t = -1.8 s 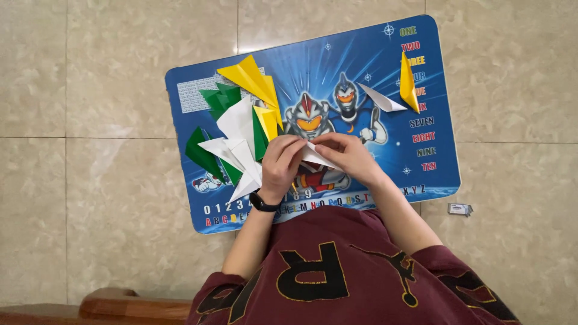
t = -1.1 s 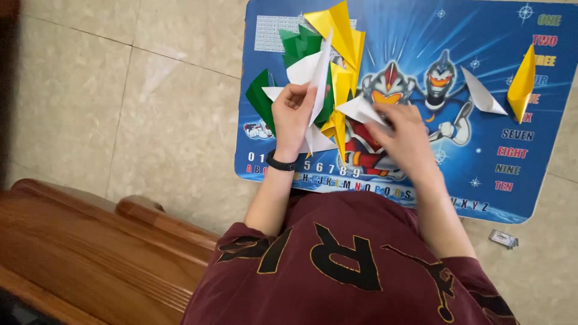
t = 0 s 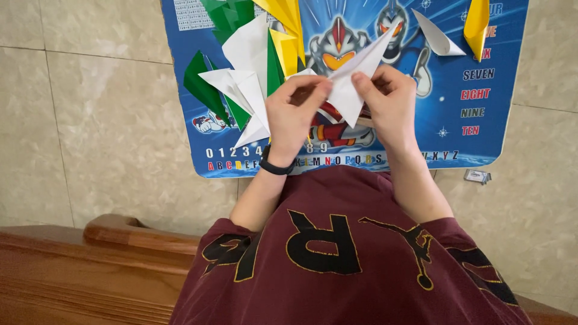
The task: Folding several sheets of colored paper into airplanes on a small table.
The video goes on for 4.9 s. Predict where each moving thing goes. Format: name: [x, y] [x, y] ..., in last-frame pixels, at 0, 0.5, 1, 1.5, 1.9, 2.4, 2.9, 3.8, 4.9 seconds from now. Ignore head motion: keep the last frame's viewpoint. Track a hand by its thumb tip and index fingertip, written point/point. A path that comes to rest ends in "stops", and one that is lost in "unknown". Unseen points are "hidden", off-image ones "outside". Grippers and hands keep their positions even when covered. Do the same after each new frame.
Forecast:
white folded paper: [306, 73] [317, 93] [334, 72] [344, 62] [350, 75] [358, 83] [358, 82] [358, 84] [353, 73]
white folded paper: [355, 79] [407, 83] [404, 94] [365, 62] [365, 65] [371, 84] [372, 83] [367, 91] [353, 84]
left hand: [326, 88]/[324, 80] [289, 96]/[300, 71] [323, 74]/[312, 75] [336, 77]/[342, 72] [351, 87]/[354, 72] [359, 94]/[362, 88] [359, 93]/[362, 88] [350, 89]/[355, 90] [333, 75]/[337, 78]
right hand: [357, 76]/[356, 82] [416, 72]/[413, 65] [413, 82]/[412, 74] [357, 73]/[368, 63] [356, 75]/[385, 59] [379, 52]/[375, 48] [381, 54]/[375, 52] [394, 50]/[384, 59] [398, 56]/[388, 61]

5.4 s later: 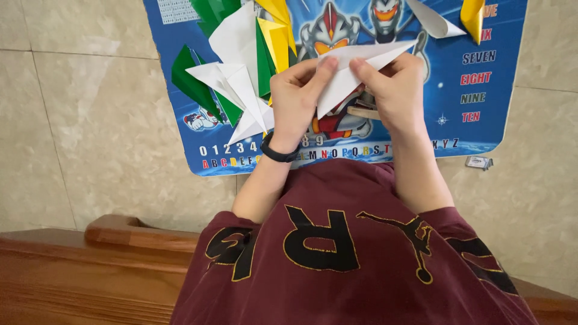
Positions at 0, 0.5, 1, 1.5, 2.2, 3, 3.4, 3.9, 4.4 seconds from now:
white folded paper: [348, 60] [345, 69] [359, 68] [350, 65] [333, 53] [367, 51] [356, 53] [351, 85] [361, 70]
white folded paper: [345, 75] [345, 78] [359, 76] [349, 73] [336, 55] [369, 51] [359, 54] [352, 85] [364, 69]
left hand: [331, 64]/[333, 63] [320, 64]/[327, 58] [332, 98]/[344, 76] [321, 87]/[326, 65] [314, 66]/[311, 55] [330, 104]/[338, 87] [320, 98]/[335, 89] [341, 116]/[343, 109] [336, 87]/[338, 82]
right hand: [357, 64]/[356, 55] [364, 66]/[363, 61] [375, 62]/[369, 52] [365, 59]/[358, 49] [353, 79]/[356, 75] [363, 77]/[359, 76] [362, 78]/[356, 77] [357, 85]/[348, 84] [352, 91]/[351, 85]

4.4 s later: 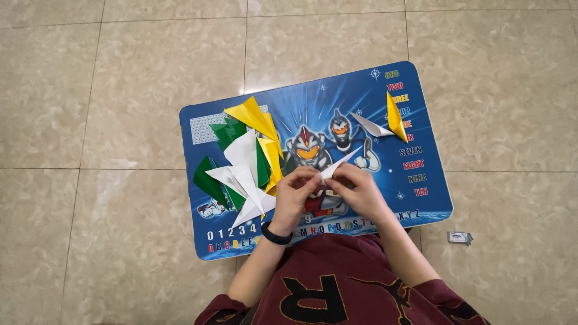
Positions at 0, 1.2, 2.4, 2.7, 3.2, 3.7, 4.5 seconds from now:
white folded paper: [333, 168] [352, 159] [359, 157] [356, 160] [357, 155] stops
white folded paper: [335, 167] [355, 159] [361, 157] [358, 160] [359, 155] stops
left hand: [317, 180]/[319, 176] [329, 177]/[327, 167] [334, 183]/[331, 170] [326, 179]/[326, 168] [331, 181]/[327, 164] [321, 181]/[321, 165] [321, 177]/[322, 166]
right hand: [329, 182]/[328, 178] [344, 174]/[343, 167] [352, 169]/[348, 165] [351, 172]/[346, 167] [353, 172]/[349, 164] [355, 170]/[352, 164] [344, 172]/[343, 165]

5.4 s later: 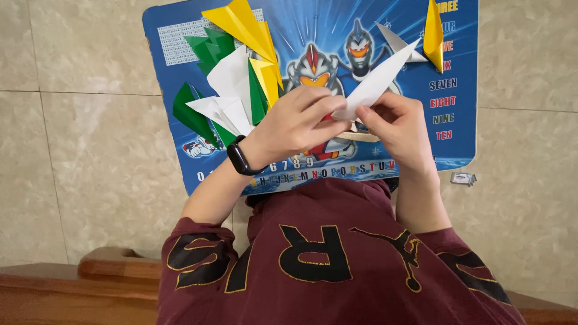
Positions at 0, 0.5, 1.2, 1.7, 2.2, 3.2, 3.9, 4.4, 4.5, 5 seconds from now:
white folded paper: [374, 85] [391, 95] [388, 85] [378, 90] [362, 86] [389, 88] [394, 86] [397, 94] [399, 94] [392, 92]
white folded paper: [377, 85] [394, 95] [391, 85] [380, 90] [364, 86] [391, 87] [397, 85] [399, 93] [402, 93] [394, 91]
left hand: [336, 123]/[345, 120] [349, 113]/[348, 104] [354, 123]/[358, 98] [346, 116]/[353, 94] [336, 103]/[340, 86] [352, 122]/[352, 109] [358, 126]/[354, 105] [351, 122]/[350, 105] [350, 122]/[350, 103] [340, 117]/[347, 101]
right hand: [360, 111]/[358, 103] [365, 112]/[363, 102] [374, 106]/[371, 98] [362, 112]/[364, 100] [350, 117]/[353, 107] [372, 106]/[372, 98] [375, 106]/[373, 90] [374, 106]/[367, 105] [373, 109]/[366, 108] [372, 108]/[368, 113]

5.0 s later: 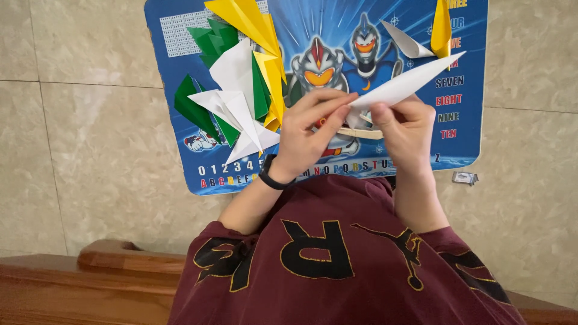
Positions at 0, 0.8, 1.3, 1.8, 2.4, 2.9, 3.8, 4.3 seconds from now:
white folded paper: [400, 87] [380, 91] [375, 94] [384, 96] [383, 92] [378, 85] [374, 90] [369, 96]
white folded paper: [403, 86] [382, 90] [378, 93] [387, 95] [386, 91] [381, 84] [376, 89] [372, 94]
left hand: [346, 112]/[353, 96] [343, 114]/[351, 91] [342, 115]/[350, 95] [347, 122]/[353, 100] [343, 111]/[351, 93] [346, 113]/[353, 91] [350, 126]/[356, 113] [354, 135]/[358, 125]
right hand: [379, 102]/[374, 107] [363, 110]/[369, 102] [365, 108]/[369, 101] [371, 114]/[370, 107] [370, 112]/[366, 99] [371, 103]/[373, 93] [368, 107]/[370, 96] [362, 117]/[361, 106]

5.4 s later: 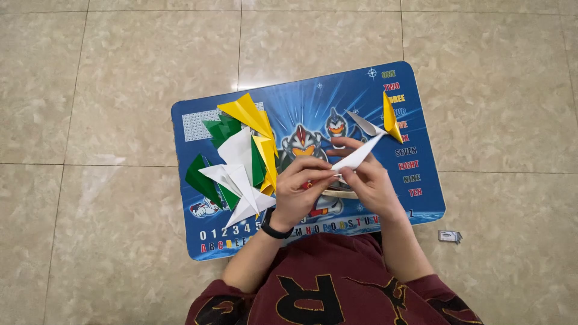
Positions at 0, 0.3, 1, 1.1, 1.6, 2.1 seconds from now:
white folded paper: [357, 156] [361, 160] [369, 158] [369, 157] [364, 159] [354, 160]
white folded paper: [359, 155] [362, 160] [371, 158] [371, 157] [367, 159] [356, 160]
left hand: [333, 180]/[333, 171] [335, 179]/[334, 170] [343, 176]/[342, 165] [343, 174]/[342, 162] [334, 172]/[334, 162] [326, 175]/[326, 164]

